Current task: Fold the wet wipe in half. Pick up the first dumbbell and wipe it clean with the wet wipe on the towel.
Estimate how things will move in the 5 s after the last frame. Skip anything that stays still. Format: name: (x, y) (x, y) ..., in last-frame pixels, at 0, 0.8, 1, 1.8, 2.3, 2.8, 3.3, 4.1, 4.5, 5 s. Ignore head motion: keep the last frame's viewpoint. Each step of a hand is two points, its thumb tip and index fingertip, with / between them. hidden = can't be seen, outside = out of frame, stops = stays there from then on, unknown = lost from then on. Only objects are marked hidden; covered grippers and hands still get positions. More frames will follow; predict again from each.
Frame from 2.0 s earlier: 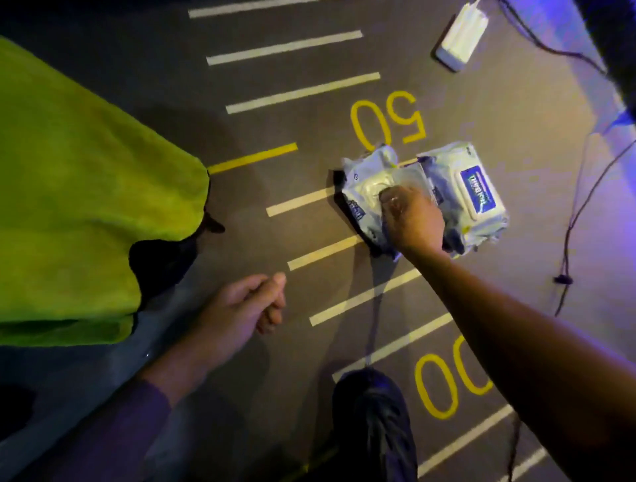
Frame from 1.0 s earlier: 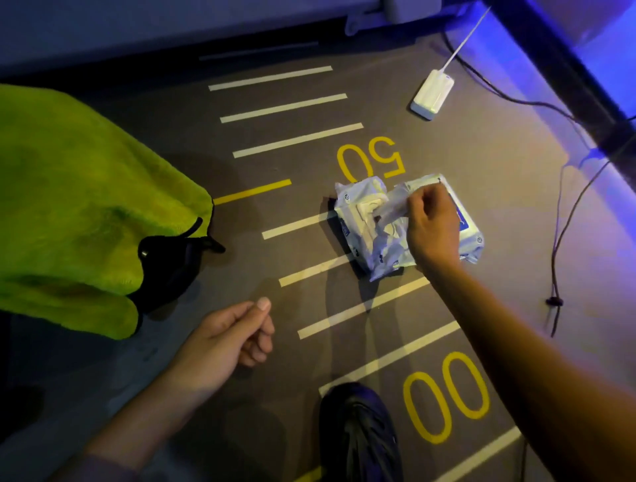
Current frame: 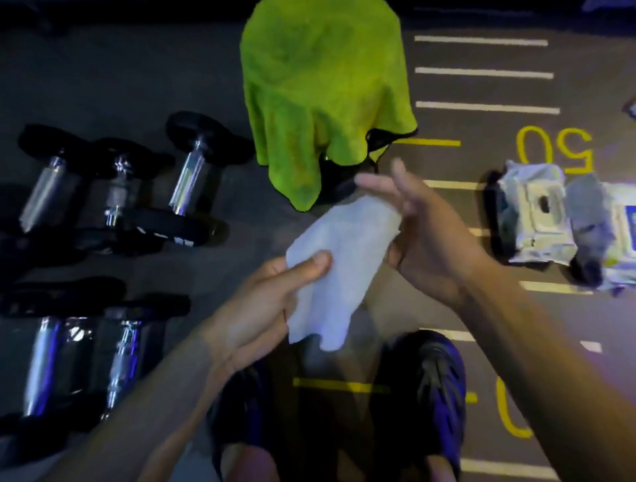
white wet wipe: (340, 266) (323, 285) (327, 284) (322, 245) (319, 254) (328, 233) (290, 231) (247, 194) (244, 208) (245, 203)
left hand: (331, 259)/(351, 274) (292, 265)/(306, 264) (287, 263)/(297, 257) (288, 238)/(291, 238) (293, 251)/(300, 246) (307, 268)/(306, 257) (284, 234)/(286, 234) (191, 163)/(186, 161) (187, 160)/(184, 163) (202, 148)/(201, 164)
right hand: (385, 169)/(350, 188) (344, 266)/(342, 252) (358, 256)/(353, 247) (361, 252)/(365, 249) (354, 245)/(345, 234) (351, 196)/(346, 208) (293, 201)/(274, 220) (251, 199)/(237, 181) (264, 206)/(230, 198) (250, 200)/(237, 172)

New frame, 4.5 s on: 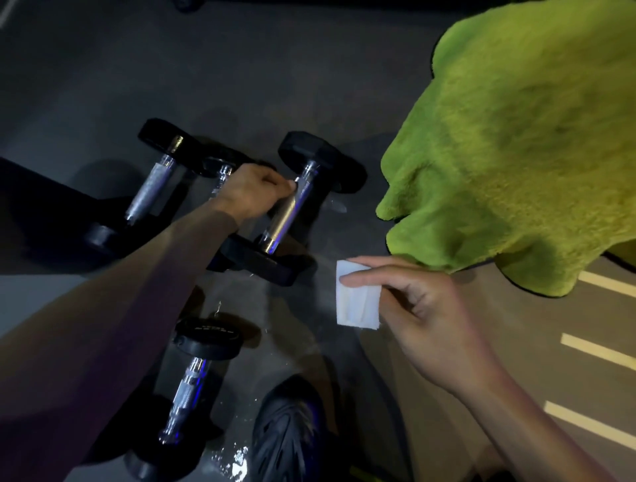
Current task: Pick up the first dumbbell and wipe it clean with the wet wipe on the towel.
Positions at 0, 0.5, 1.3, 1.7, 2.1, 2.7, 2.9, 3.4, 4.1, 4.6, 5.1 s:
white wet wipe: (358, 295) (361, 289) (532, 368) outside hidden outside outside outside outside hidden outside
left hand: (292, 183)/(288, 187) (311, 172)/(305, 189) unknown
right hand: (382, 294)/(345, 284) (365, 282)/(361, 249) (563, 335)/(600, 369) outside unknown

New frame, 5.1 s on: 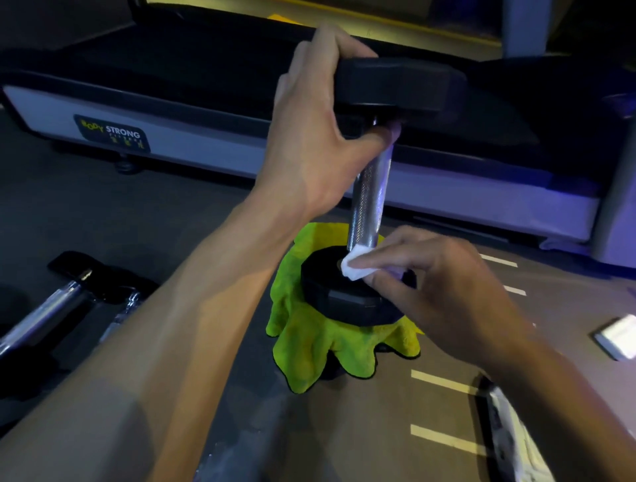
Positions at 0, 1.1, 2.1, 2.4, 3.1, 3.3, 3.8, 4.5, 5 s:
white wet wipe: (358, 262) (354, 230) (349, 257) (332, 260) (405, 206) (358, 238) (354, 188) (368, 183) (367, 191)
left hand: (398, 122)/(370, 66) (407, 129)/(373, 66) (406, 43)/(374, 76) (419, 49)/(386, 77) (415, 47)/(382, 75) (411, 44)/(379, 73) (385, 16)/(374, 77) (389, 22)/(383, 76) (383, 29)/(376, 77)
right hand: (366, 277)/(344, 268) (372, 229)/(352, 217) (371, 268)/(342, 267) (356, 278)/(334, 277) (423, 232)/(402, 218) (373, 263)/(353, 244) (378, 218)/(359, 194) (385, 211)/(380, 156) (360, 242)/(375, 178)

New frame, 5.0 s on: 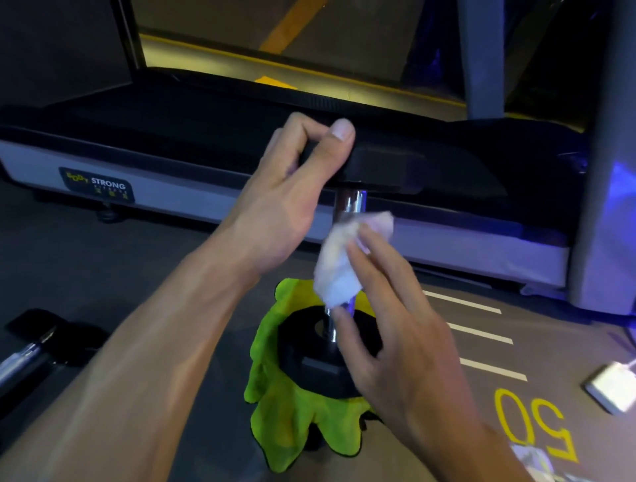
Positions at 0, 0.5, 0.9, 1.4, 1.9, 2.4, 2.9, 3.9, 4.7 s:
white wet wipe: (344, 258) (382, 245) (396, 288) (349, 327) (322, 305) (331, 223) (313, 246) (307, 318) (319, 243)
black dumbbell with chrome handle: (345, 258) (347, 261) (341, 256) (341, 266) (332, 264) (327, 265) (315, 264) (304, 273) (307, 270)
left hand: (350, 123)/(346, 163) (346, 134)/(335, 170) (331, 125)/(336, 149) (386, 167)/(337, 154) (353, 169)/(316, 150) (345, 165)/(310, 151) (321, 156)/(292, 146) (343, 174)/(282, 155) (323, 165)/(282, 145)
right hand: (337, 310)/(351, 246) (405, 237)/(406, 234) (418, 282)/(406, 273) (338, 335)/(344, 338) (327, 313)/(317, 303) (352, 245)/(334, 218) (332, 297)/(318, 245) (313, 354)/(300, 335) (325, 237)/(330, 242)

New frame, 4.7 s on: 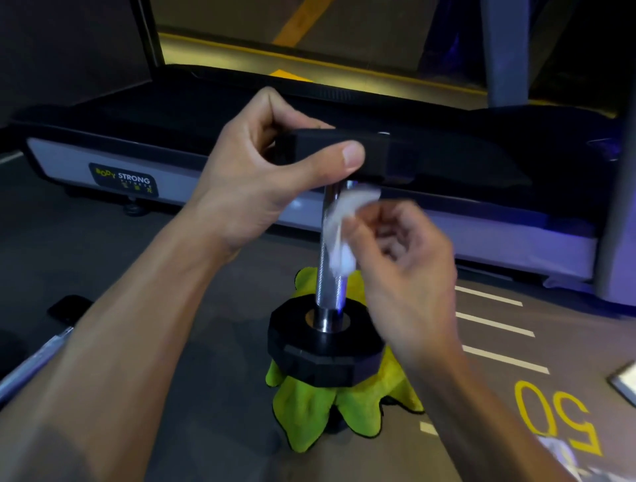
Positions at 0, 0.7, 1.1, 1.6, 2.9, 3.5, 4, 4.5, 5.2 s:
white wet wipe: (345, 229) (349, 246) (365, 219) (400, 267) (396, 324) (374, 307) (355, 278) (379, 217) (387, 260)
black dumbbell with chrome handle: (336, 253) (324, 265) (331, 263) (368, 254) (381, 263) (376, 257) (371, 252) (373, 261) (376, 250)
left hand: (353, 150)/(312, 132) (326, 172)/(308, 142) (357, 174)/(339, 135) (369, 154)/(368, 140) (392, 163)/(388, 145) (374, 156)/(381, 141) (371, 154)/(374, 142) (384, 161)/(382, 145) (365, 154)/(365, 139)
right hand: (351, 223)/(356, 227) (355, 237)/(341, 225) (357, 220)/(338, 219) (399, 270)/(393, 292) (386, 317)/(383, 331) (373, 331)/(375, 332) (347, 297)/(350, 303) (382, 243)/(372, 237) (389, 269)/(389, 235)

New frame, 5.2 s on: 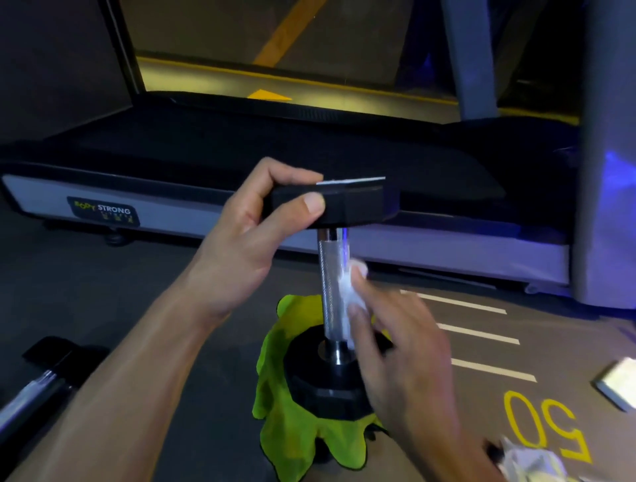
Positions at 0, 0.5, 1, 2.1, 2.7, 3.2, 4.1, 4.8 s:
white wet wipe: (353, 293) (364, 334) (363, 402) (316, 234) (312, 246) (316, 238) (348, 250) (337, 257)
black dumbbell with chrome handle: (336, 290) (349, 254) (368, 342) (336, 276) (337, 276) (335, 274) (357, 285) (351, 281)
left hand: (319, 201)/(321, 184) (328, 197)/(333, 179) (376, 264)/(371, 215) (315, 182)/(319, 174) (311, 186)/(312, 181) (312, 182)/(311, 177) (362, 185)/(358, 177) (347, 179)/(343, 174)
right hand: (355, 302)/(354, 268) (357, 319)/(358, 325) (368, 409)/(366, 438) (344, 221)/(347, 224) (306, 228)/(306, 236) (307, 219)/(303, 249) (322, 238)/(326, 239) (335, 217)/(323, 262)

